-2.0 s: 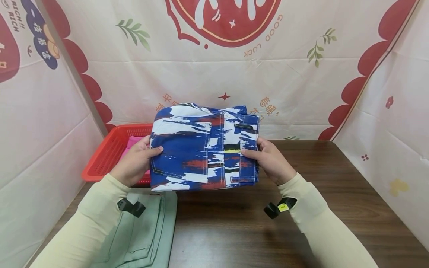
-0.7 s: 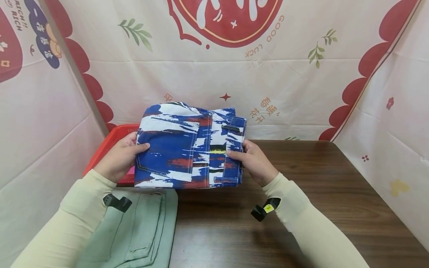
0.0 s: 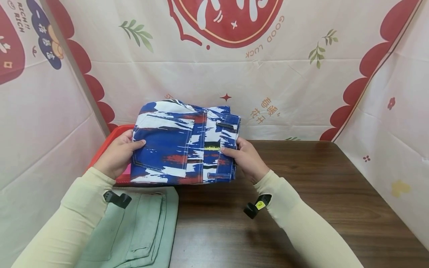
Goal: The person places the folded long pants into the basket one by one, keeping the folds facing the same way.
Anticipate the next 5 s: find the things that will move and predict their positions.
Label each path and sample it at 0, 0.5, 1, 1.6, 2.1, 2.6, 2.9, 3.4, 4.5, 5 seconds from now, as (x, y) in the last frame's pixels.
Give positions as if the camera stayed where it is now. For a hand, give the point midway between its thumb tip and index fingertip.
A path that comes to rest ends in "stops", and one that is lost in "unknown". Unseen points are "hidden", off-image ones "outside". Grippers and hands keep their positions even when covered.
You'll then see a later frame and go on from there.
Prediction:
folded blue and white patterned pants: (185, 143) (180, 140) (173, 138) (165, 135) (157, 134) (151, 136) (148, 136) (149, 143) (151, 151) (155, 151)
left hand: (153, 134) (148, 134) (142, 132) (136, 129) (127, 131) (123, 131) (120, 132) (125, 138) (127, 145) (149, 162)
right hand: (230, 142) (224, 139) (216, 136) (208, 133) (200, 133) (193, 135) (191, 138) (192, 143) (188, 149) (191, 145)

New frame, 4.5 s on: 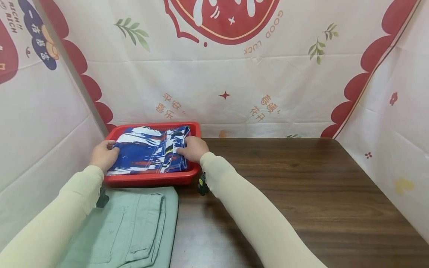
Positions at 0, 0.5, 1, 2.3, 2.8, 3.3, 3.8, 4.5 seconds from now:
left hand: (124, 145) (146, 162) (150, 169) (155, 168) (149, 167) (119, 170) (94, 211) (101, 221)
right hand: (186, 149) (188, 144) (189, 144) (179, 169) (176, 167) (192, 157) (181, 197) (176, 207)

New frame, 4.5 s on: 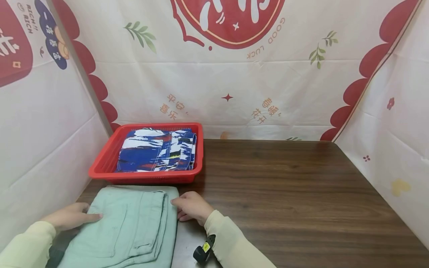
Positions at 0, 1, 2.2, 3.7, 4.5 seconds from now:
right hand: (179, 204) (170, 212) (165, 210) (164, 210) (163, 206)

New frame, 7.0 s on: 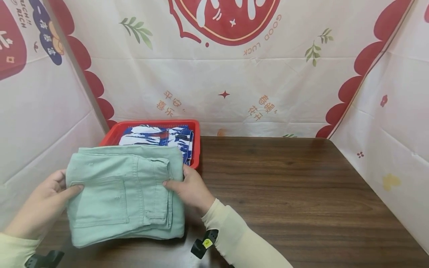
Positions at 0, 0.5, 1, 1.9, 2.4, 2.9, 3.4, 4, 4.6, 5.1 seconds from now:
folded mint green pants: (125, 194) (128, 192) (132, 186) (135, 173) (135, 165) (135, 158) (137, 149) (135, 138) (135, 130) (138, 131)
left hand: (90, 179) (91, 177) (95, 174) (97, 161) (97, 153) (96, 144) (99, 136) (96, 128) (97, 120) (103, 123)
right hand: (171, 176) (174, 173) (177, 169) (182, 157) (185, 150) (186, 145) (185, 136) (183, 125) (181, 117) (180, 115)

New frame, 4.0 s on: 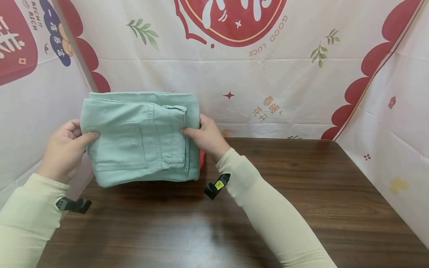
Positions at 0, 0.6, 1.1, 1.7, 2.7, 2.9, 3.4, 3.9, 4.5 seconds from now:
folded mint green pants: (141, 138) (141, 131) (144, 131) (148, 132) (155, 139) (156, 142) stops
left hand: (103, 128) (105, 120) (109, 123) (117, 122) (131, 132) (134, 136) (137, 147) (142, 163) (144, 165)
right hand: (189, 126) (186, 118) (185, 116) (186, 116) (192, 128) (193, 131) (190, 141) (182, 158) (178, 170)

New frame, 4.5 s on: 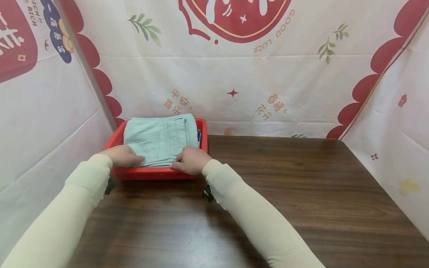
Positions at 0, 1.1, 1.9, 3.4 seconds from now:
left hand: (147, 164) (149, 166) (160, 130) (165, 139)
right hand: (180, 169) (180, 167) (184, 127) (187, 145)

